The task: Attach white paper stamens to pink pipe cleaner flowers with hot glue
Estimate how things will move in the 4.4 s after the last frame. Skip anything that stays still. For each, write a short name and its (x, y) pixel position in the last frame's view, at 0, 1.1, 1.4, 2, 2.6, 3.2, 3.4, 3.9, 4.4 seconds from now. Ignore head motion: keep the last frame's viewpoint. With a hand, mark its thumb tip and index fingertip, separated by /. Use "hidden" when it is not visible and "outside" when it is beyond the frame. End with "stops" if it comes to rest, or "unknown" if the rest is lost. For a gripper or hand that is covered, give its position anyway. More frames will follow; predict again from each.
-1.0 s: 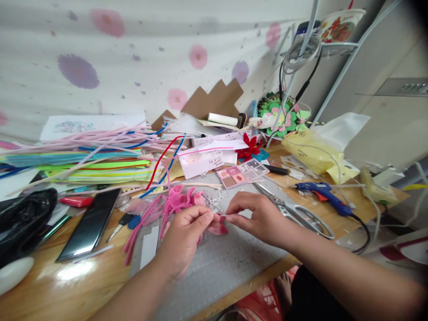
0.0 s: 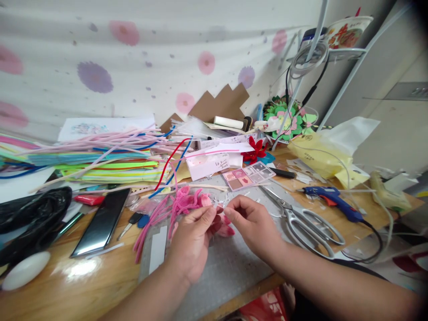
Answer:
blue hot glue gun: (334, 198) (332, 194) (339, 189) (294, 222) (287, 222) (288, 222) (290, 223) (340, 179) (329, 192)
white paper stamen: (220, 210) (221, 219) (222, 219) stops
left hand: (219, 207)/(220, 207) (222, 213)/(221, 219) (222, 213)/(221, 220) (223, 216)/(223, 225) (226, 220)/(226, 229) (227, 221)/(227, 229) (228, 220)/(228, 228) (226, 217)/(226, 226) (225, 214)/(225, 224)
right hand: (225, 209)/(230, 217) (336, 200)/(340, 204) (343, 194)/(348, 203) (276, 238)/(275, 232) (273, 233)/(278, 238) (274, 231)/(283, 238) (274, 231)/(283, 238) (326, 185)/(327, 191) (332, 187)/(340, 198)

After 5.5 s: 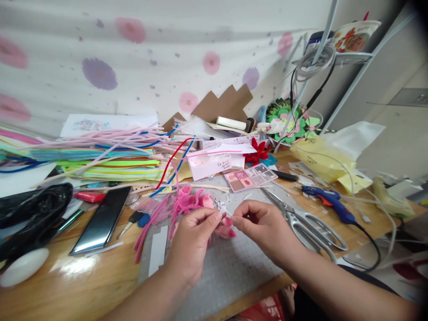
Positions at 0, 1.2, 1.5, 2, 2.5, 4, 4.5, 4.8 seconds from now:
white paper stamen: (226, 215) (229, 222) (231, 221) stops
left hand: (224, 212)/(226, 218) (227, 224)/(231, 232) (230, 223)/(232, 231) (230, 224)/(230, 233) (228, 225)/(229, 233) (227, 225)/(234, 232) (227, 224)/(231, 235) (227, 223)/(229, 234)
right hand: (229, 219)/(237, 224) (229, 218)/(233, 225) (237, 209)/(235, 223) (233, 223)/(233, 225) (233, 222)/(232, 224) (229, 229)/(232, 227) (235, 224)/(232, 226) (237, 220)/(234, 225)

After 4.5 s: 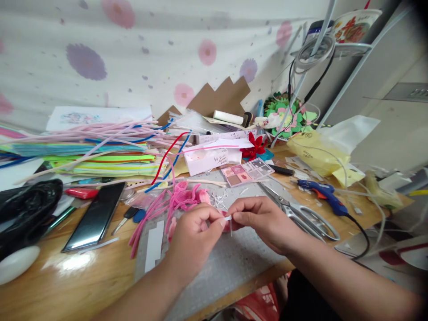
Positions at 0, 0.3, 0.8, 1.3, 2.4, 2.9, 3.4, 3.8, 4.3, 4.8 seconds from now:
white paper stamen: (229, 219) (228, 218) (227, 217) (227, 218) (224, 214) (225, 214) (221, 213) (222, 214) (223, 215) (224, 217)
right hand: (231, 218)/(228, 221) (233, 214)/(230, 220) (226, 219)/(229, 221) (230, 222)/(232, 223) (245, 204)/(243, 213) (240, 217)/(239, 223) (230, 221)/(217, 218) (230, 217)/(222, 220) (232, 221)/(223, 222) (233, 219)/(225, 223)

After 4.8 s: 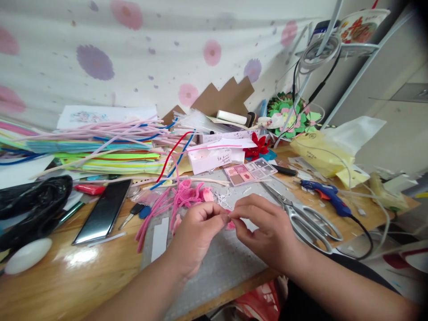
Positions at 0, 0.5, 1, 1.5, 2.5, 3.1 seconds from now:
right hand: (237, 216)/(229, 219) (235, 224)/(226, 223) (233, 216)/(231, 223) (234, 215)/(228, 217) (231, 220)/(236, 220) (234, 214)/(238, 220)

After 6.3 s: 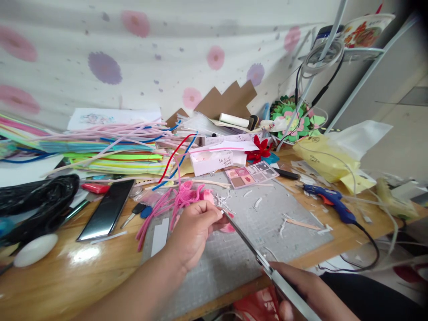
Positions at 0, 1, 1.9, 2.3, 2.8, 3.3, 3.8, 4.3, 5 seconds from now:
large silver scissors: (274, 275) (285, 242) (323, 219) (307, 215) (303, 212) stops
white paper stamen: (221, 212) (226, 186) (218, 186) (215, 193) (223, 203) (222, 204) (215, 199) (216, 198) (210, 195)
white paper scraps: (283, 227) (283, 227) (283, 227) (283, 227) (286, 229) (292, 216) (293, 218) (300, 211) hidden
left hand: (227, 212)/(221, 218) (221, 197)/(214, 203) (221, 190)/(217, 194) (219, 194)/(214, 199) (225, 203)/(221, 208) (224, 204)/(222, 208) (217, 200)/(215, 204) (217, 198)/(216, 202) (211, 195)/(211, 201)
right hand: (274, 320)/(257, 287) (278, 235)/(262, 250) (309, 219)/(312, 220) (305, 218)/(304, 207) (287, 224)/(275, 228) (297, 208)/(292, 213) (300, 210)/(289, 212) (287, 212)/(283, 214) (242, 201)/(236, 205)

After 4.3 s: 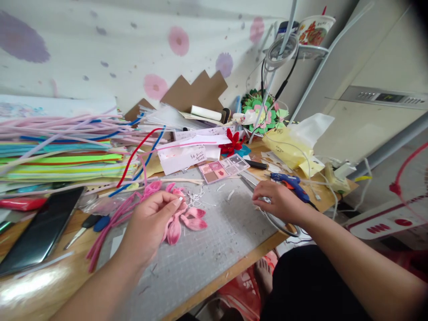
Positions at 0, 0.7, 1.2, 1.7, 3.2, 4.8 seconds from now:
left hand: (183, 199)/(181, 203) (175, 196)/(176, 203) (176, 198)/(175, 204) (180, 199)/(178, 203) (186, 202)/(184, 206) (211, 222)/(211, 232)
right hand: (254, 202)/(251, 205) (213, 197)/(207, 202) (191, 238)/(183, 235) (238, 279)/(231, 296) (257, 207)/(253, 211) outside

